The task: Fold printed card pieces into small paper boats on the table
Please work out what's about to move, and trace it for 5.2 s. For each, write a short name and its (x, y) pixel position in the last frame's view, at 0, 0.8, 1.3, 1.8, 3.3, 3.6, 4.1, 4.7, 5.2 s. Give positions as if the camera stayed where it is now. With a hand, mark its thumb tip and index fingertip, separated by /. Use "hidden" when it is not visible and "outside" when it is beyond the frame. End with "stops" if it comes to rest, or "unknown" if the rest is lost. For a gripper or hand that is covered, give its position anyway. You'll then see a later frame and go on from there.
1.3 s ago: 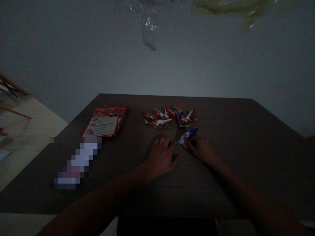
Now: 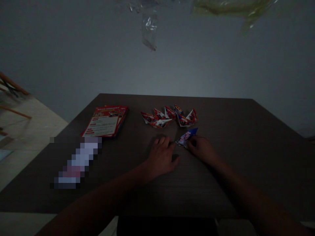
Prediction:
partly folded blue and red printed paper: (187, 138) (187, 138) (187, 138) (187, 138) (187, 137) (187, 138) (189, 142) (188, 143) (183, 150)
left hand: (180, 158)/(176, 146) (181, 158)/(178, 145) (182, 158)/(178, 146) (180, 157)/(178, 145) (179, 156)/(177, 145) (179, 156)/(178, 145) (180, 156)/(178, 146) (180, 156)/(178, 145) (174, 146)/(173, 142)
right hand: (187, 142)/(189, 145) (187, 142)/(189, 146) (187, 142)/(189, 146) (188, 140)/(191, 142) (182, 152)/(182, 150) (188, 155)/(186, 154) (199, 162)/(196, 161) (192, 140)/(188, 131) (185, 134)/(184, 136)

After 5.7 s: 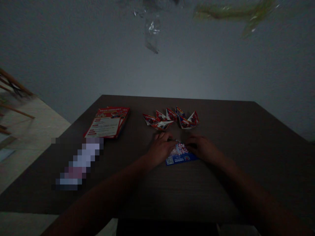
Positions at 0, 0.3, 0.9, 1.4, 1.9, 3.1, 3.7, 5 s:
left hand: (175, 147)/(179, 144) (177, 154)/(180, 151) (177, 168)/(180, 151) (176, 168)/(180, 149) (175, 162)/(177, 154) (177, 153)/(174, 151) (177, 152)/(171, 151) (164, 152)/(156, 152)
right hand: (188, 147)/(185, 147) (187, 158)/(182, 154) (186, 164)/(182, 153) (185, 164)/(181, 152) (185, 164)/(180, 151) (182, 153)/(181, 152) (179, 151)/(183, 152) (194, 153)/(199, 154)

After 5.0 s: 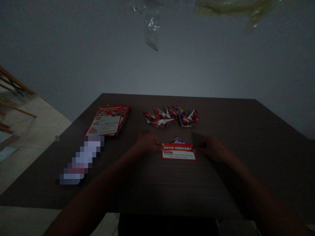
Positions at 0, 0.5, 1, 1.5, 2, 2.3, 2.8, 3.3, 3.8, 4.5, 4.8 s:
partly folded blue and red printed paper: (178, 149) (178, 149) (178, 150) (178, 149) (179, 149) (180, 148) (182, 146) (183, 144) (181, 139) stops
left hand: (164, 149)/(156, 150) (163, 149)/(156, 150) (163, 149)/(156, 149) (166, 145)/(165, 143) (170, 147)/(170, 140) (173, 150)/(174, 142) (177, 159)/(179, 144) (174, 148)/(176, 146) (172, 144)/(172, 144) stops
right hand: (194, 150)/(199, 151) (195, 150)/(199, 150) (195, 150)/(198, 149) (193, 149)/(192, 144) (191, 146)/(191, 148) (190, 144)/(190, 147) (190, 141)/(191, 144) (190, 140)/(191, 141) (190, 137)/(190, 139) (186, 145)/(186, 145) (188, 141)/(189, 140)

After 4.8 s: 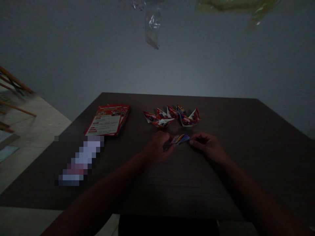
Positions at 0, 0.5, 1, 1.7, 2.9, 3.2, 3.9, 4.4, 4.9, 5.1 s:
partly folded blue and red printed paper: (180, 140) (185, 142) (187, 152) (182, 152) (180, 148) stops
left hand: (174, 145)/(173, 143) (167, 143)/(170, 129) (177, 156)/(184, 151) (177, 157)/(177, 153) (176, 153)/(176, 152) (177, 153)/(174, 151) (178, 152)/(168, 151) (174, 153)/(165, 151) (168, 153)/(161, 153) (166, 153)/(162, 153)
right hand: (190, 142)/(190, 141) (197, 134)/(197, 130) (189, 139)/(187, 135) (184, 163)/(180, 151) (186, 154)/(184, 152) (185, 152)/(183, 151) (183, 153)/(185, 150) (185, 152)/(186, 148) (189, 153)/(190, 149) (191, 153)/(192, 149)

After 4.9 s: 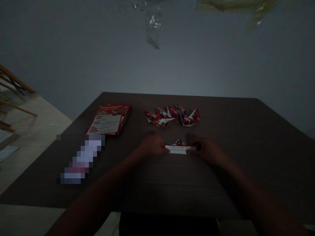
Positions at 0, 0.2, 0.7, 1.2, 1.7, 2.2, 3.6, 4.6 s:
partly folded blue and red printed paper: (179, 147) (179, 148) (179, 148) (179, 148) (179, 147) (179, 142) (182, 134) (191, 130)
left hand: (169, 152)/(162, 152) (167, 152)/(162, 152) (163, 153)/(159, 151) (163, 153)/(162, 148) (172, 154)/(169, 147) (173, 148)/(170, 146) (174, 141)/(176, 139) (180, 143)/(181, 140)
right hand: (189, 152)/(190, 148) (191, 152)/(193, 148) (197, 153)/(197, 148) (199, 153)/(197, 147) (189, 153)/(190, 148) (189, 147)/(189, 143) (195, 142)/(194, 139) (185, 144)/(184, 141)

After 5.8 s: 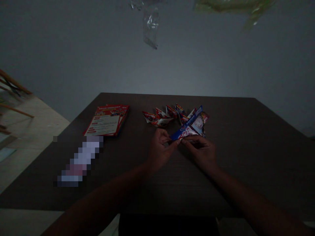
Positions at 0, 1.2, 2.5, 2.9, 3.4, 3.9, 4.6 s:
partly folded blue and red printed paper: (190, 127) (189, 128) (176, 137) (176, 141) (177, 138) (175, 137) (175, 137)
left hand: (180, 142)/(169, 137) (178, 139)/(167, 138) (170, 133)/(165, 129) (173, 137)/(171, 135) (167, 132)/(167, 133) (165, 132)/(165, 134) (166, 132)/(165, 130)
right hand: (183, 142)/(184, 141) (187, 144)/(179, 144) (189, 138)/(192, 141) (186, 139)/(186, 139) (188, 137)/(188, 137) (187, 139)/(187, 136) (188, 140)/(187, 137)

